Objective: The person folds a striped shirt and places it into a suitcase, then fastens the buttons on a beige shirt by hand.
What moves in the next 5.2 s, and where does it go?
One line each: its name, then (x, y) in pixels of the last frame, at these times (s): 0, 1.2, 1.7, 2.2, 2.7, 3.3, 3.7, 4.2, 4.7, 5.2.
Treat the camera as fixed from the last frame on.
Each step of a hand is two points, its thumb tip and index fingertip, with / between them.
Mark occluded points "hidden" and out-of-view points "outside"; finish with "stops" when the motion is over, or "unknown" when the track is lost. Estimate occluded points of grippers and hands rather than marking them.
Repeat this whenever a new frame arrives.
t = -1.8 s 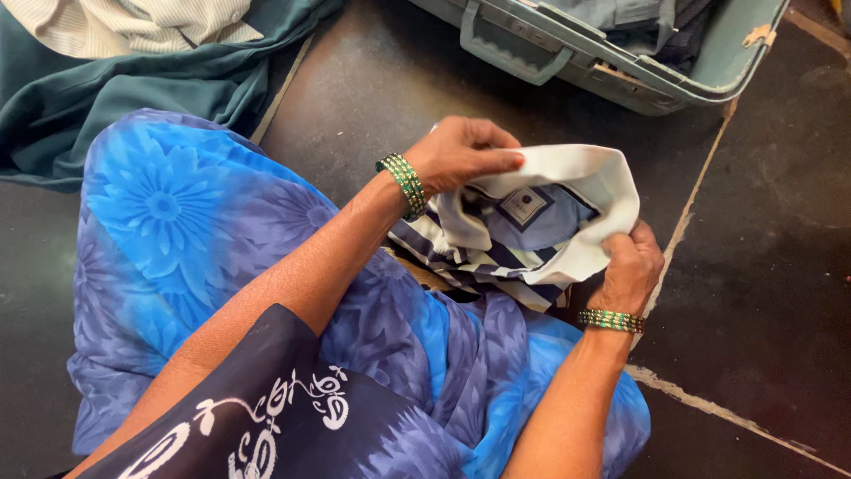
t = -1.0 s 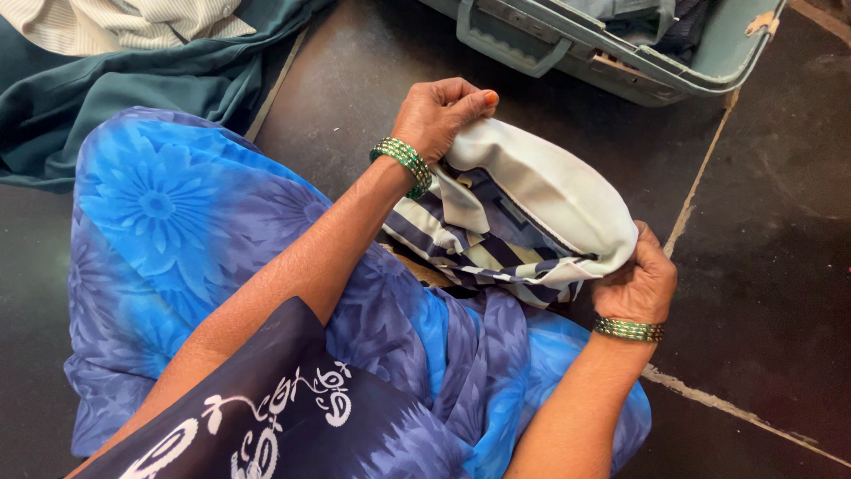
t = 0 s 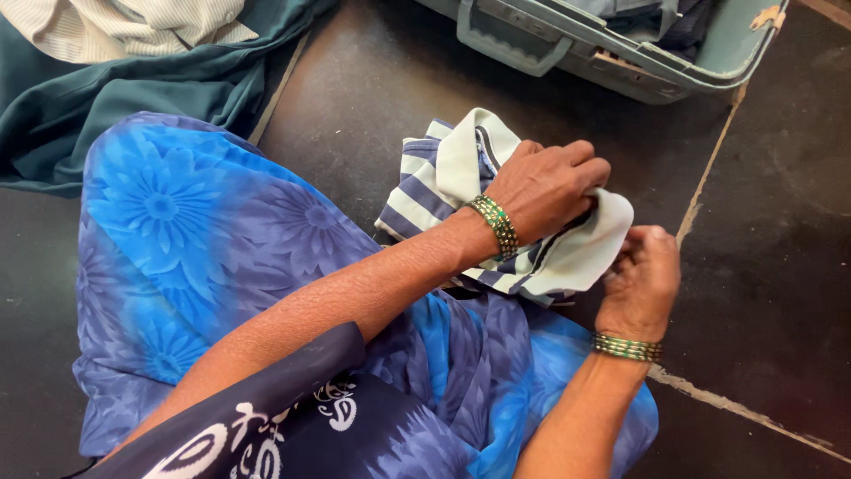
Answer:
navy and white striped polo shirt: (489, 206) (499, 198) (502, 199) (497, 198) (510, 211) (518, 206) (512, 204) (522, 202) (518, 208) (516, 209)
left hand: (588, 200)/(592, 186) (579, 245)/(568, 208) (580, 238)/(566, 224) (577, 247)/(578, 232) (462, 179)/(498, 157) (467, 187)/(458, 176) (462, 181)/(477, 164) (471, 213)/(505, 185) (487, 220)/(520, 191) (481, 195)/(502, 143)
right hand: (656, 237)/(636, 236) (619, 224)/(612, 210) (622, 216)/(614, 192) (592, 211)/(601, 216) (601, 215)/(603, 220) (605, 214)/(608, 216) (566, 205)/(590, 177) (465, 205)/(488, 170) (489, 219)/(515, 177) (521, 216)/(540, 186)

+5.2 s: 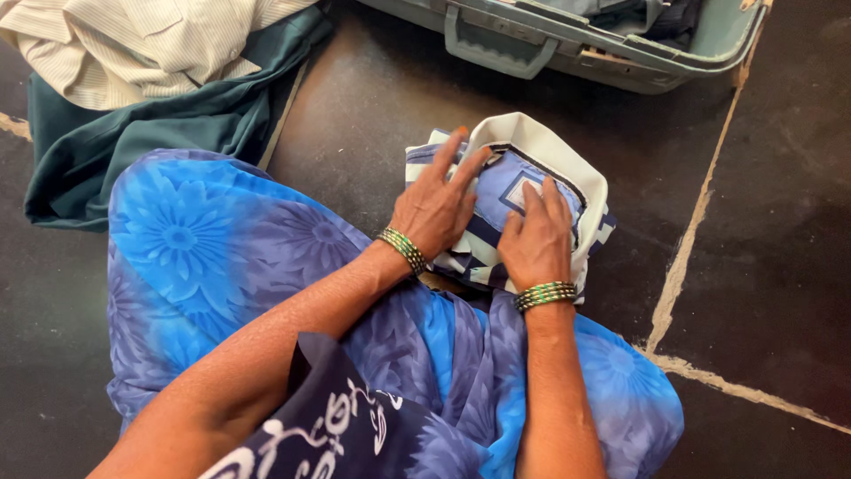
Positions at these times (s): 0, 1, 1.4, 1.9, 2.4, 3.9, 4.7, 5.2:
left hand: (469, 197)/(482, 144) (507, 134)/(526, 119) (476, 209)/(466, 150) (485, 184)/(466, 150) (487, 252)/(490, 235) (496, 261)/(539, 218) (456, 203)/(466, 159) (431, 201)/(410, 180)
right hand: (512, 213)/(528, 182) (509, 208)/(519, 173) (584, 230)/(613, 201) (574, 240)/(607, 210) (570, 251)/(596, 218) (617, 148)/(623, 116) (493, 226)/(510, 179) (448, 264)/(460, 205)

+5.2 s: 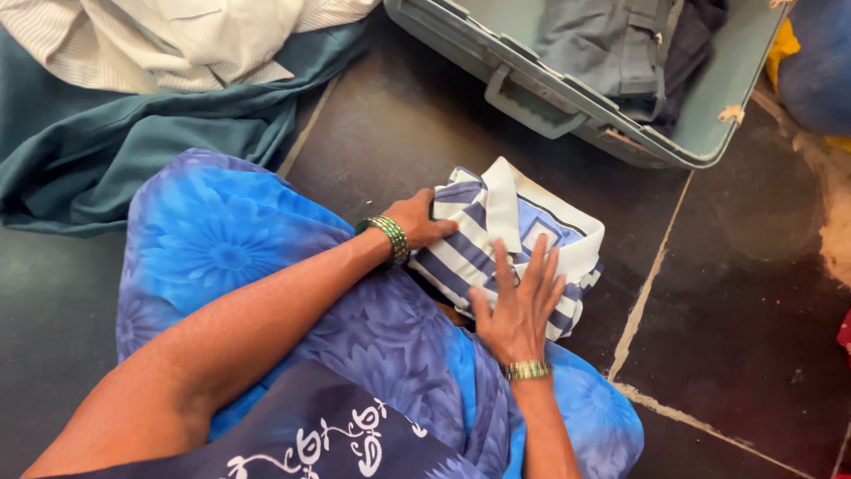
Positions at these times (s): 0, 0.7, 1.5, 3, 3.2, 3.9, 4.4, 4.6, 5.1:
navy and white striped polo shirt: (508, 250) (529, 245) outside (534, 27) stops
beige pinstriped button shirt: (166, 37) (166, 37) (166, 37) outside outside (412, 163) (480, 194) (478, 200) (475, 217)
left hand: (454, 227)/(429, 200) (461, 210)/(462, 218) (453, 178)/(463, 193) (474, 169)/(475, 178) (471, 165)/(471, 168) (478, 334)/(491, 310) (481, 230)/(465, 203) (475, 225)/(463, 222) (394, 177)/(396, 183)
right hand: (471, 290)/(497, 241) (522, 282)/(531, 254) outside (235, 47)/outside (257, 13)/outside (540, 271)/(521, 256) (501, 341)/(484, 326) (519, 341)/(504, 328) (510, 322)/(530, 289)

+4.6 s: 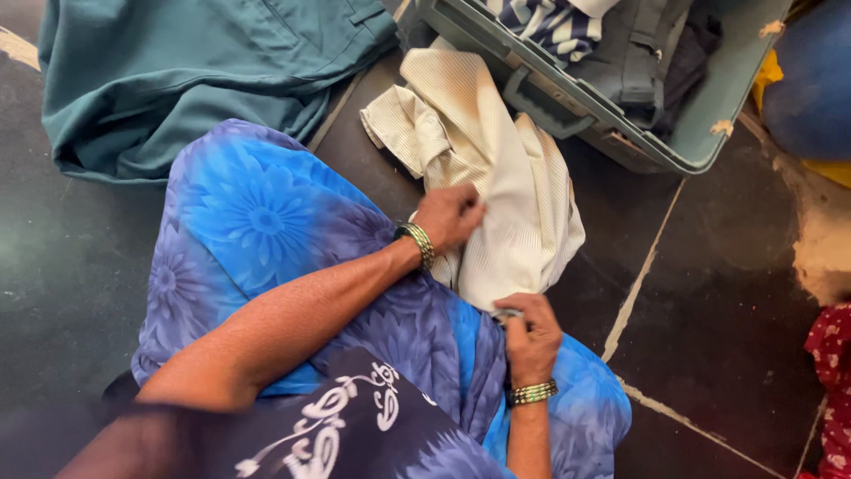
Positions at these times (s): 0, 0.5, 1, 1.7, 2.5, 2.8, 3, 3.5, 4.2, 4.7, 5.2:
beige pinstriped button shirt: (489, 180) (480, 189) (471, 181) (480, 222) (479, 223) (475, 235) (479, 244) (483, 242) (486, 239) (485, 237) (477, 231)
left hand: (484, 205)/(473, 202) (411, 151)/(413, 158) (427, 168)/(406, 158) (435, 303)/(426, 293) (446, 220)/(455, 202) (433, 267)/(458, 254) (446, 283)/(448, 274) (417, 228)/(447, 185) (420, 235)/(419, 227) (442, 262)/(435, 255) (403, 176)/(393, 166)
right hand: (516, 318)/(503, 304) (508, 304)/(531, 273) (516, 277)/(549, 250) (562, 297)/(589, 271) (472, 305)/(470, 302) (503, 316)/(499, 311) (525, 322)/(521, 316) (552, 298)/(543, 290) (455, 274)/(450, 261) (447, 271)/(450, 258) (491, 276)/(483, 265)

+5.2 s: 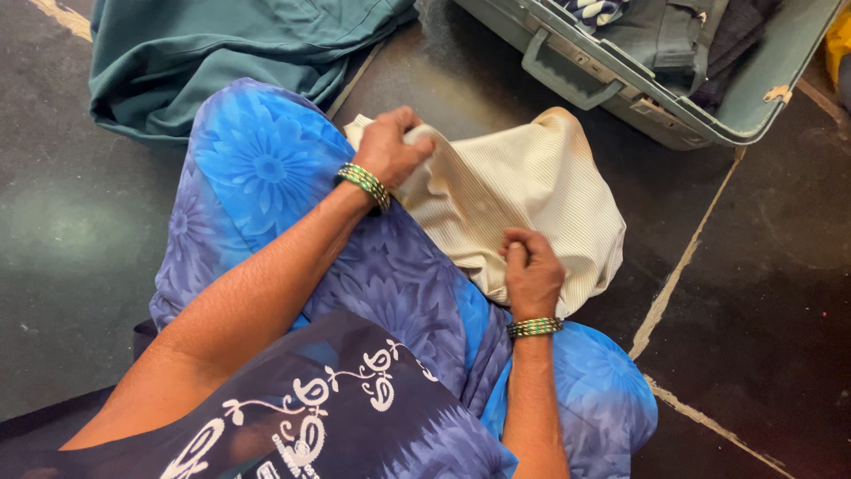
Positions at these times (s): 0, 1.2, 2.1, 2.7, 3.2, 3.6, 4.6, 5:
beige pinstriped button shirt: (508, 206) (510, 190) (510, 192) (522, 199) (522, 201) (522, 198) stops
left hand: (429, 139)/(420, 132) (465, 189)/(481, 181) (467, 198)/(463, 192) (492, 226)/(484, 229) (489, 243)/(480, 246) (486, 247)/(476, 245) (482, 238)/(484, 225) (478, 227)/(483, 218)
right hand: (517, 242)/(510, 231) (487, 229)/(481, 214) (480, 230)/(476, 217) (495, 238)/(497, 233) (491, 250)/(493, 247) (489, 248)/(488, 252) (491, 249)/(483, 240) (493, 255)/(482, 233)

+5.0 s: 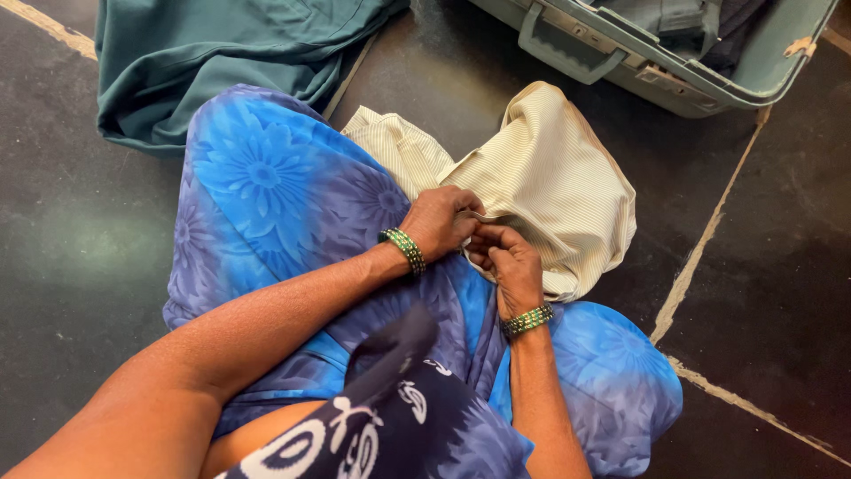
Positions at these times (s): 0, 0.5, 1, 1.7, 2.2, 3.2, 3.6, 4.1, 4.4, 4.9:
beige pinstriped button shirt: (519, 186) (518, 187) (511, 177) (508, 161) stops
left hand: (472, 221)/(476, 211) (468, 224)/(466, 213) (451, 158)/(446, 150) (485, 190)/(501, 166) (486, 209)/(481, 202) (486, 220)/(481, 223) (484, 221)/(480, 202) (487, 222)/(488, 209) (491, 220)/(485, 207) (491, 217)/(484, 220)
right hand: (490, 248)/(477, 227) (488, 242)/(474, 229) (537, 227)/(549, 201) (511, 226)/(513, 205) (504, 227)/(504, 210) (492, 226)/(496, 228) stops

